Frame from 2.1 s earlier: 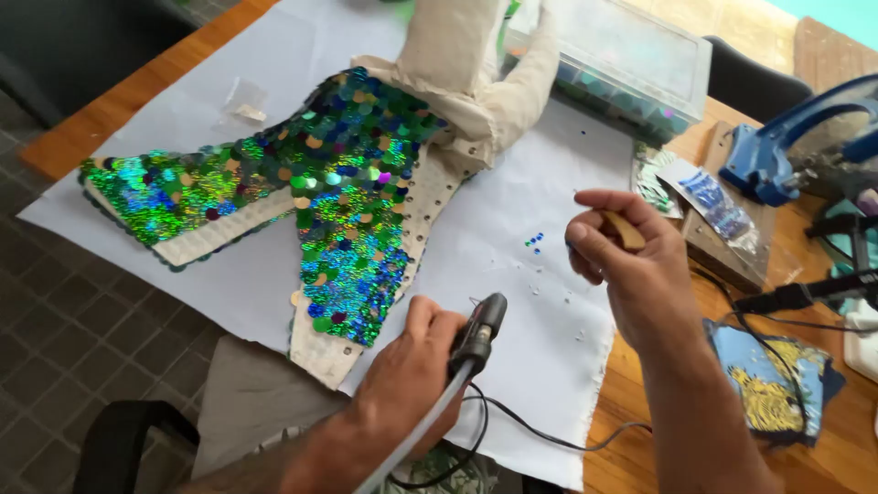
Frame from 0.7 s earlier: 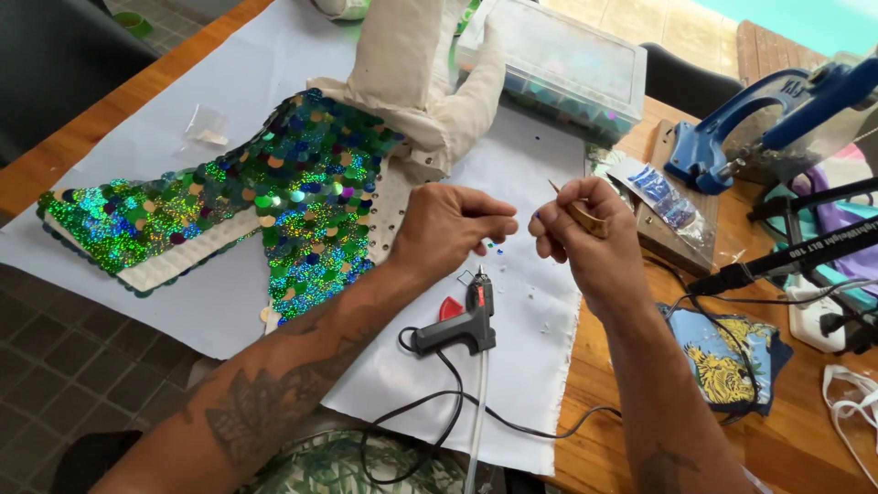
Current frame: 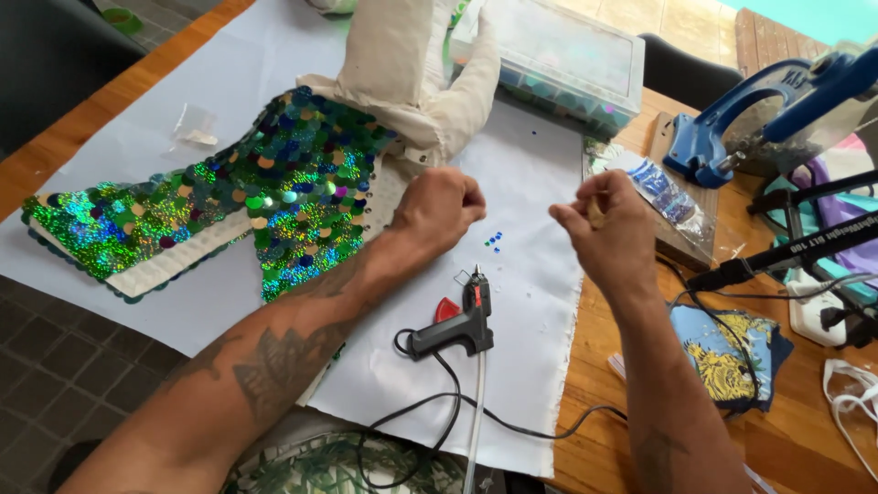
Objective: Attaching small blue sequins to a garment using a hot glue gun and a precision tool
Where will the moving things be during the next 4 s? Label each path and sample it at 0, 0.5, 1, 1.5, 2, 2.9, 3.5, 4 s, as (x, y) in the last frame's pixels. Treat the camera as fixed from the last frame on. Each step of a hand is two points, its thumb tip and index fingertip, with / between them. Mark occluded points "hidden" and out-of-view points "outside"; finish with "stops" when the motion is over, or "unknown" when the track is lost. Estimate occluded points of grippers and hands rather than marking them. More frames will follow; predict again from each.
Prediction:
black hot glue gun: (464, 322) (464, 322) (464, 322) (464, 322) (464, 322) (464, 322) (472, 319) (380, 288)
wooden-handled pick tool: (594, 210) (699, 188) (633, 198) (586, 205) (572, 217) (548, 223) (599, 232) (504, 296)
left hand: (484, 210)/(487, 206) (490, 180)/(499, 183) (534, 148)/(539, 149) (523, 144)/(534, 138) (517, 177)/(521, 184) (465, 342)/(444, 308) (456, 357)/(445, 322) (352, 344)/(352, 287)
right hand: (561, 209)/(581, 197) (655, 165)/(681, 167) (581, 237)/(581, 211) (573, 218)/(574, 193) (550, 228)/(555, 209) (517, 229)/(532, 212) (557, 229)/(584, 234) (487, 269)/(469, 240)

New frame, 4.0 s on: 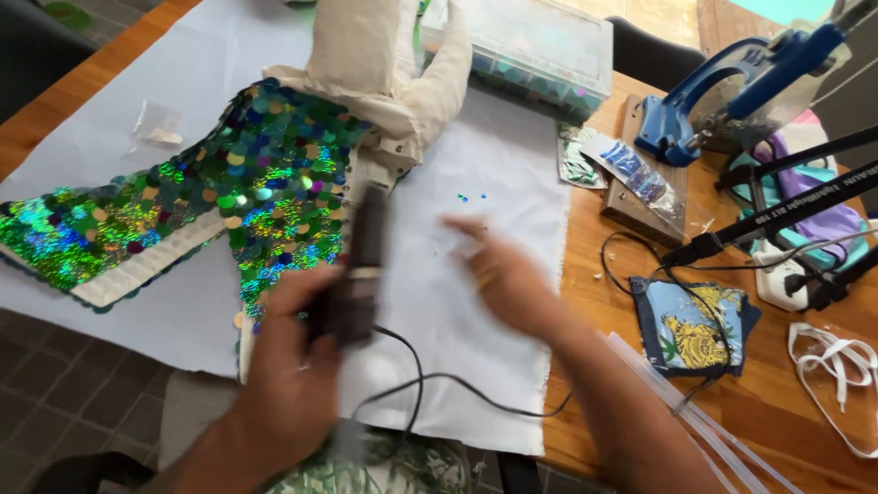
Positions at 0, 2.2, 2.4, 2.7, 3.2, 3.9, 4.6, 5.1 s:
black hot glue gun: (357, 274) (50, 416) (69, 395) (211, 371) (149, 359) (219, 342) (269, 349) (256, 380)
wooden-handled pick tool: (483, 277) (548, 300) (463, 322) (434, 324) (595, 256) (395, 262) (414, 282) (362, 267)
left hand: (331, 333)/(328, 276) (96, 414)/(107, 419) (159, 410)/(124, 425) (264, 357)/(247, 392) (183, 392)/(217, 346) (248, 356)/(267, 338) (264, 362)/(298, 339) (259, 397)/(289, 378)
right hand: (464, 252)/(446, 224) (517, 294)/(549, 255) (442, 300)/(463, 240) (403, 315)/(417, 245) (572, 223)/(558, 206) (372, 238)/(356, 232) (407, 303)/(393, 229) (374, 274)/(366, 266)

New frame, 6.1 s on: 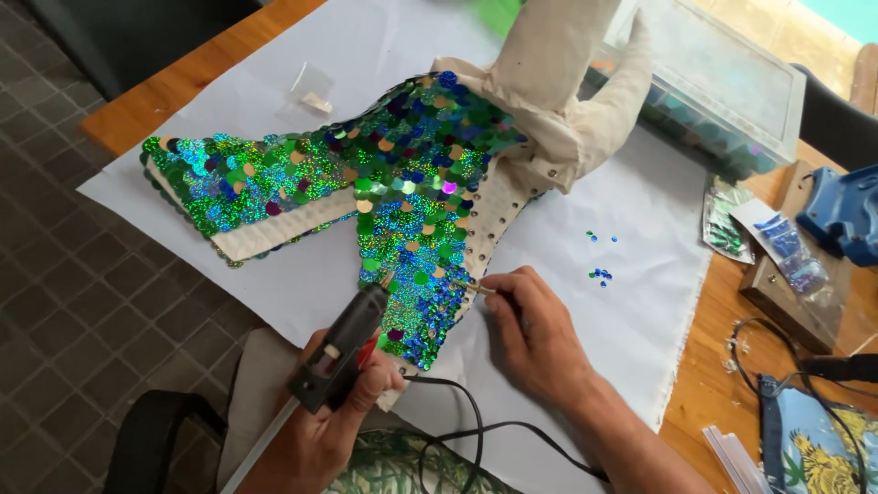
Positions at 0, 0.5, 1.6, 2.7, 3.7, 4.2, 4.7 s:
black hot glue gun: (343, 347) (350, 341) (347, 340) (352, 334) (377, 257) stops
wooden-handled pick tool: (480, 288) (463, 291) (471, 290) (458, 289) (449, 289) (456, 286) (460, 283)
left hand: (372, 370)/(383, 342) (374, 365)/(386, 355) (370, 364)/(381, 355) (373, 354)/(386, 348) (398, 279)/(403, 314) stops
right hand: (493, 299)/(483, 287) (480, 301)/(471, 293) (481, 303)/(476, 291) (466, 305)/(460, 291) (469, 305)/(456, 289) (468, 303)/(461, 291) (475, 295)/(474, 286)

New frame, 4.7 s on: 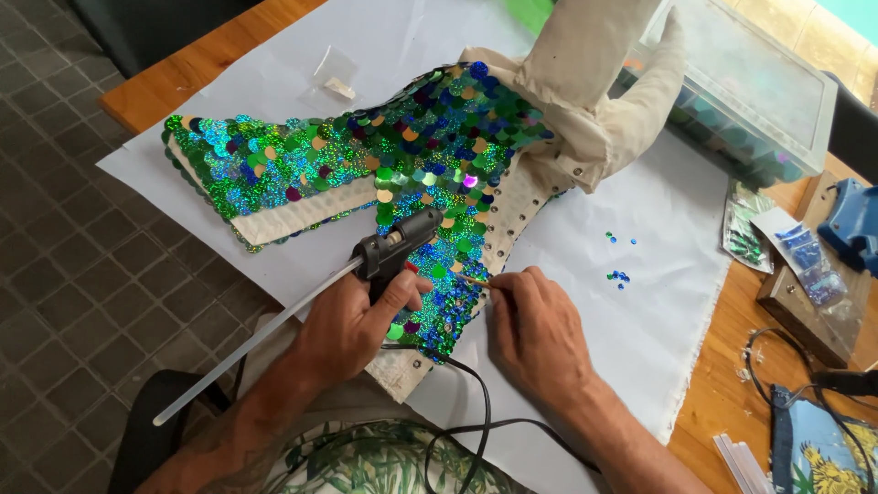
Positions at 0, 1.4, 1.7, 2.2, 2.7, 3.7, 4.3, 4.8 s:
wooden-handled pick tool: (479, 281) (483, 282) (474, 290) (505, 276) (485, 275) (494, 266) stops
right hand: (494, 294)/(493, 285) (494, 299)/(485, 280) (484, 299)/(478, 286) (525, 279)/(519, 268) (493, 286)/(493, 272) (505, 279)/(503, 268) stops

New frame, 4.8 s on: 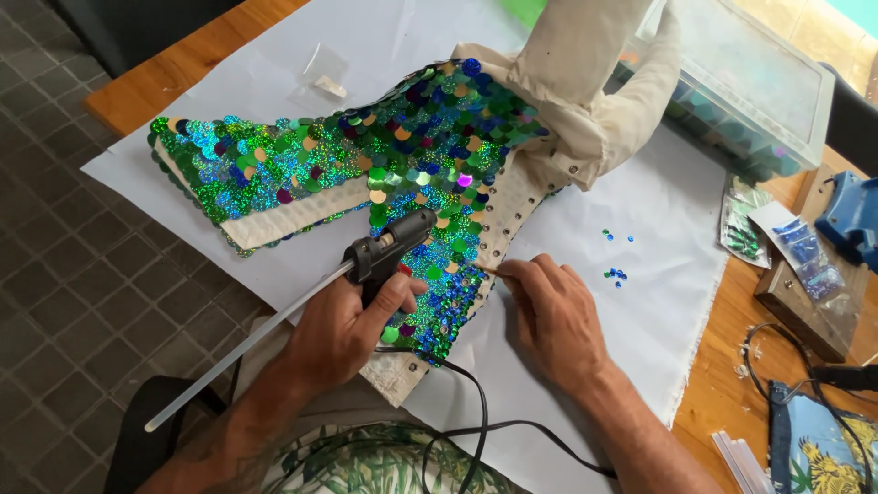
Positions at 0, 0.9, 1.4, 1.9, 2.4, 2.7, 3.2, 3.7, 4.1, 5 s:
wooden-handled pick tool: (491, 270) (492, 271) (498, 277) (547, 257) (496, 281) (494, 287) (482, 298) (484, 295) (482, 297) (459, 319)
left hand: (409, 275)/(415, 312) (412, 276)/(417, 311) (410, 276)/(415, 313) (412, 276)/(417, 312) (411, 277)/(414, 312) (410, 277)/(415, 313) (409, 276)/(414, 312) (410, 277)/(415, 313) (409, 276)/(413, 313) (401, 278)/(423, 292)
right hand: (506, 280)/(500, 266) (503, 279)/(502, 269) (499, 283)/(499, 276) (566, 256)/(549, 265) (510, 282)/(505, 278) (505, 291)/(500, 282) (491, 301)/(491, 298) (489, 303)/(490, 297) (487, 301)/(486, 296) (476, 333)/(470, 322)

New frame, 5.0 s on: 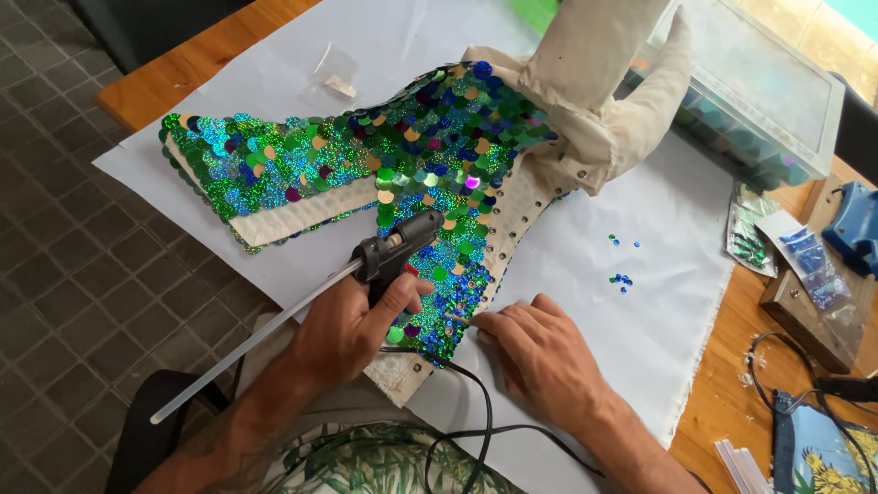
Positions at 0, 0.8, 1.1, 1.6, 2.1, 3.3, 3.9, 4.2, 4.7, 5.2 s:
wooden-handled pick tool: (464, 321) (463, 317) (454, 319) (456, 323) (464, 321) (473, 286) (482, 278) (480, 277) (483, 271) (487, 272)
left hand: (408, 279)/(428, 293) (408, 279)/(427, 294) (408, 282)/(428, 294) (408, 280)/(428, 293) (408, 280)/(428, 293) (408, 279)/(427, 293) (408, 277)/(429, 293) (408, 278)/(429, 293) (410, 281)/(424, 300) (412, 283)/(412, 319)
right hand: (481, 335)/(475, 324) (477, 328)/(470, 313) (470, 333)/(468, 327) (474, 330)/(467, 325) (482, 330)/(474, 315) (491, 312)/(479, 285) (506, 306)/(497, 279) (515, 311)/(492, 275) (517, 304)/(492, 272) (506, 291)/(501, 276)

